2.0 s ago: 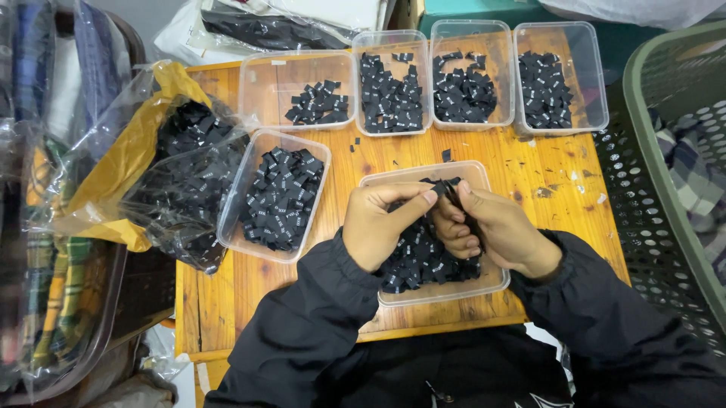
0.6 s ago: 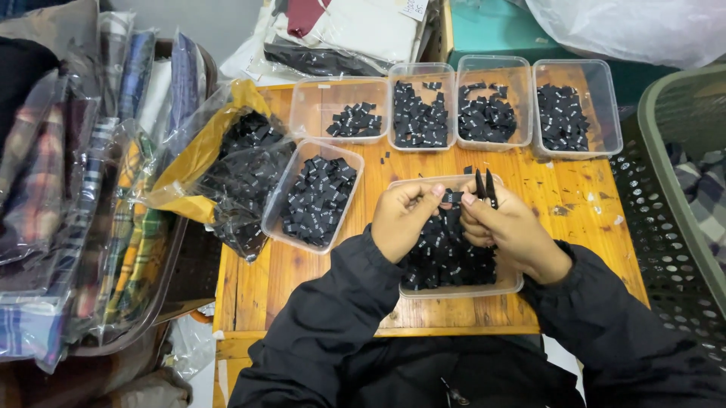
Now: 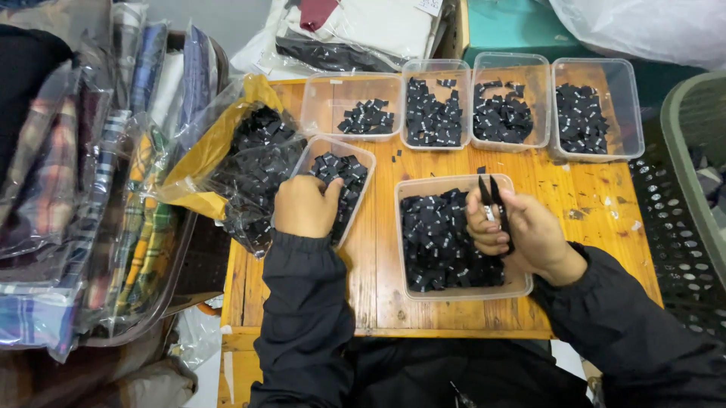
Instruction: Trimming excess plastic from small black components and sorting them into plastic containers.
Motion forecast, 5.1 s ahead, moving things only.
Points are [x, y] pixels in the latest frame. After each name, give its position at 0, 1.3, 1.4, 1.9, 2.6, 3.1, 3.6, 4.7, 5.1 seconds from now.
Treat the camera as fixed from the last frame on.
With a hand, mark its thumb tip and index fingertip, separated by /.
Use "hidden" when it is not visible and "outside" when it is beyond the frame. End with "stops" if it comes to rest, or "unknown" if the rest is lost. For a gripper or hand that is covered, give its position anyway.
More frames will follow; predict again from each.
black thread snips: [495, 211] [491, 188] [487, 194] [489, 189] [488, 200] [489, 195] [492, 180] [468, 215] [465, 214]
small black label: hidden [448, 197] [450, 201] [450, 199] [449, 199] [452, 201] [432, 205] [447, 193] [447, 196]
left hand: [336, 182]/[325, 189] [441, 201]/[442, 203] [440, 201]/[442, 203] [434, 201]/[439, 206] [440, 196]/[440, 208] [444, 194]/[448, 210] [448, 203]/[451, 198] [440, 196]/[442, 195] [440, 198]/[442, 195]
right hand: [506, 185]/[471, 203] [469, 195]/[463, 188] [459, 206]/[458, 194] [465, 197]/[464, 195] [455, 205]/[455, 201] [458, 206]/[458, 204] [479, 189]/[464, 191] [475, 199]/[459, 225] [469, 196]/[464, 227]

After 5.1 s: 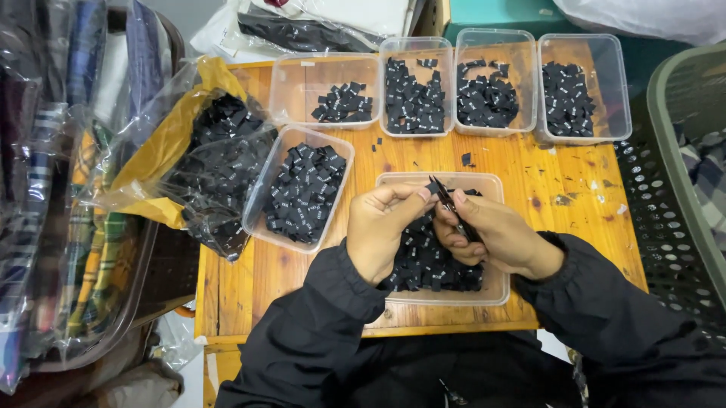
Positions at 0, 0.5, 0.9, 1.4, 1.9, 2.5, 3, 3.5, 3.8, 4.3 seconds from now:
black thread snips: [451, 209] [451, 209] [453, 208] [452, 208] [455, 206] [479, 178] [475, 179] [467, 184] [466, 187] [479, 179]
left hand: [425, 192]/[426, 188] [426, 191]/[427, 187] [426, 191]/[427, 187] [426, 191]/[426, 187] [425, 192]/[426, 189] [447, 206]/[440, 196] [448, 208]/[441, 197] [435, 195]/[433, 189] [431, 193]/[434, 189] [434, 191]/[442, 192]
right hand: [456, 189]/[451, 223] [456, 187]/[451, 223] [457, 186]/[452, 223] [455, 188]/[451, 224] [462, 183]/[451, 221] [452, 192]/[454, 196] [448, 197]/[445, 196] [447, 207]/[446, 209] [449, 214]/[452, 213] [453, 196]/[448, 198]

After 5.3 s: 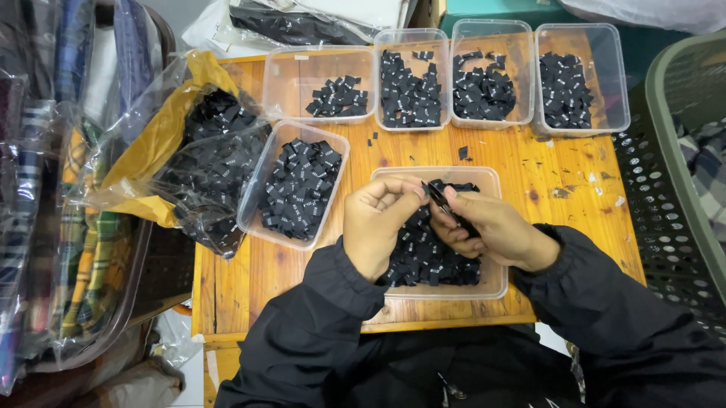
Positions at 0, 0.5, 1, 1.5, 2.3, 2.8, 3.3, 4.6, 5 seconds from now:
black thread snips: [450, 210] [450, 211] [451, 211] [450, 211] [450, 210] [450, 211] [465, 177] [470, 170] [470, 170]
small black label: [425, 190] [427, 195] [427, 195] [427, 196] [429, 198] [429, 198] [434, 189] [441, 190] [441, 189]
left hand: [419, 191]/[418, 186] [422, 192]/[421, 187] [423, 193]/[421, 188] [423, 195]/[421, 190] [424, 199]/[423, 193] [427, 199]/[424, 194] [429, 191]/[427, 184] [439, 201]/[435, 196] [439, 202]/[434, 194]
right hand: [446, 186]/[451, 226] [444, 184]/[454, 228] [446, 186]/[453, 228] [445, 186]/[455, 229] [445, 184]/[453, 229] [445, 187]/[454, 228] [446, 192]/[439, 202] [447, 187]/[448, 191] [445, 189]/[441, 194]

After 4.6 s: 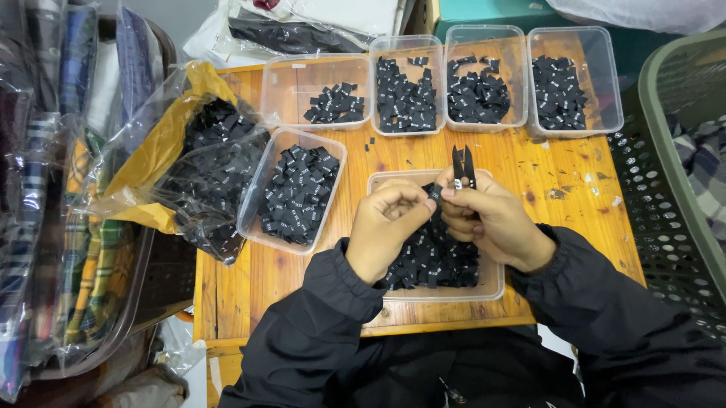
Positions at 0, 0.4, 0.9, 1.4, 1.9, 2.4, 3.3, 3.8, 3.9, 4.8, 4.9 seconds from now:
black thread snips: [463, 173] [464, 173] [469, 167] [633, 87] [614, 90] [494, 195] [487, 201] [492, 197] [496, 206] [514, 181] [510, 176]
small black label: [436, 193] [435, 192] [444, 184] [591, 77] hidden hidden hidden hidden hidden hidden hidden
small black label: hidden hidden hidden hidden [450, 222] [446, 211] [439, 211] [438, 199] [437, 199] [454, 199] [448, 194]
left hand: [433, 204]/[429, 199] [434, 205]/[429, 197] [450, 254]/[439, 235] [432, 240]/[440, 244] [444, 221]/[449, 223] [433, 215]/[437, 209] [431, 208]/[432, 201] [428, 201]/[427, 194] [428, 201]/[426, 193] [440, 210]/[444, 218] [431, 201]/[439, 210]
right hand: [441, 190]/[442, 194] [439, 192]/[436, 197] [450, 181]/[443, 179] [595, 80]/[596, 87] [584, 81]/[581, 90] [461, 219]/[460, 214] [451, 222]/[449, 215] [456, 208]/[455, 208] [446, 219]/[447, 215] [455, 203]/[468, 198] [457, 201]/[470, 197]

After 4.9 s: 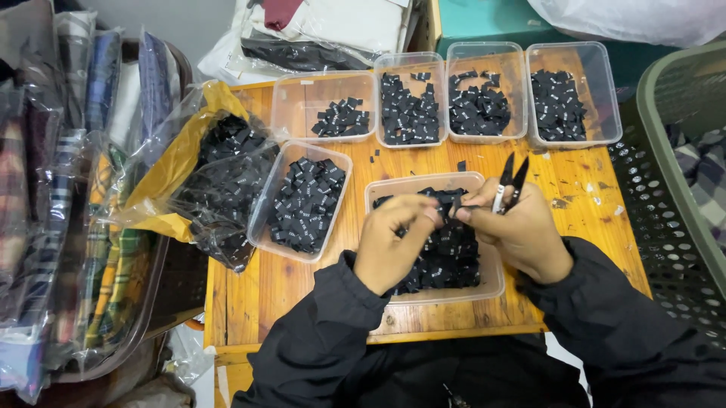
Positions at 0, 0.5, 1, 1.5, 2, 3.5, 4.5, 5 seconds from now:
black thread snips: [509, 186] [494, 200] [491, 206] [488, 193] [481, 213] [464, 224] stops
small black label: [449, 204] [445, 214] [447, 217] hidden hidden [438, 211] stops
wide clear plastic container of black labels: [433, 237] [433, 237] [433, 237] [433, 237] [438, 255] stops
left hand: [433, 210]/[441, 219] [439, 212]/[439, 201] [423, 222]/[441, 220] [441, 220]/[438, 212] [443, 228]/[444, 225] [440, 218]/[444, 216] stops
right hand: [458, 210]/[471, 207] [442, 223]/[453, 214] [444, 216]/[453, 213] [454, 206]/[453, 194] [479, 189]/[464, 230] [448, 202]/[466, 236] stops

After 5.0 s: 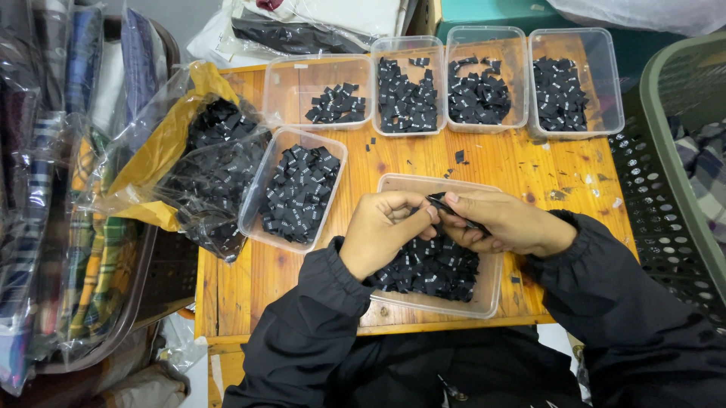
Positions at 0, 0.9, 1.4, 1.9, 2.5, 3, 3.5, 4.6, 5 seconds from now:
black thread snips: [458, 215] [457, 215] [457, 215] [458, 215] [459, 214] [459, 214] [464, 193] [467, 181] [467, 183]
left hand: [434, 208]/[439, 209] [432, 211]/[439, 210] [432, 214]/[440, 213] [434, 214]/[439, 214] [434, 213]/[440, 212] [435, 211]/[440, 210] [433, 204]/[436, 198] stops
right hand: [441, 191]/[460, 227] [441, 194]/[462, 229] [442, 193]/[462, 228] [442, 197]/[461, 228] [442, 193]/[463, 228] [442, 191]/[459, 228] [438, 216]/[438, 214] [449, 192]/[437, 198] [447, 201]/[440, 201]

